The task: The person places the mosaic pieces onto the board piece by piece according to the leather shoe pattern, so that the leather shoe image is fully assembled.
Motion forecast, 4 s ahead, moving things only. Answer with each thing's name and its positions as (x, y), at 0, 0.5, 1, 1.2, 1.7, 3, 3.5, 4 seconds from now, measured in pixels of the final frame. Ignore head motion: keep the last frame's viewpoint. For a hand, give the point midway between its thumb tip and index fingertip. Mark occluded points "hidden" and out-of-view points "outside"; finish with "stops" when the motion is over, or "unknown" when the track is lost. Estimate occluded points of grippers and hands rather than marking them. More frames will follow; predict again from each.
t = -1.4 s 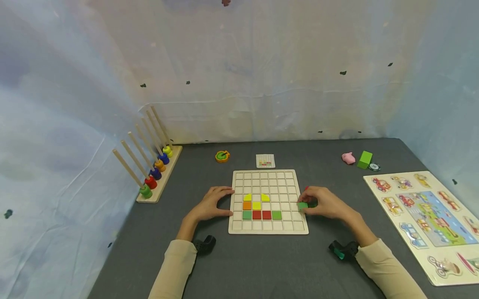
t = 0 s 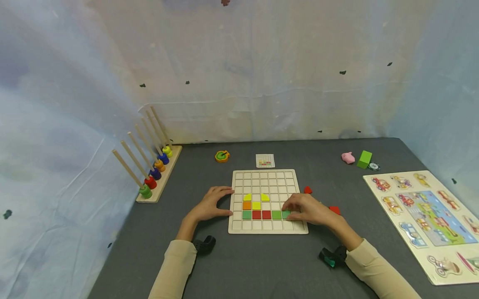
green square tile: hidden (319, 206) (319, 206) (319, 206) (319, 206) (303, 200) (271, 206) (267, 205)
right hand: (282, 216) (309, 200) (327, 206) (329, 209) (329, 209) (300, 202) (268, 207) (264, 209)

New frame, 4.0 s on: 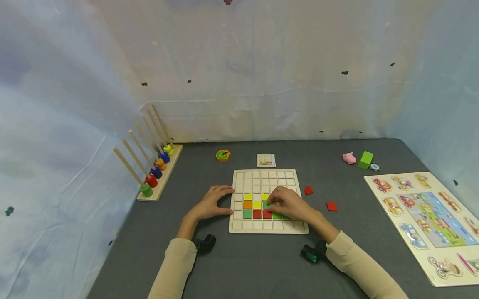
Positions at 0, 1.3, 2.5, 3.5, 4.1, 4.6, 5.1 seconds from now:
red square tile: (332, 207) hidden (309, 200) (276, 205) stops
right hand: (265, 209) (318, 201) (305, 203) (273, 209) (277, 203) (304, 188) (307, 190)

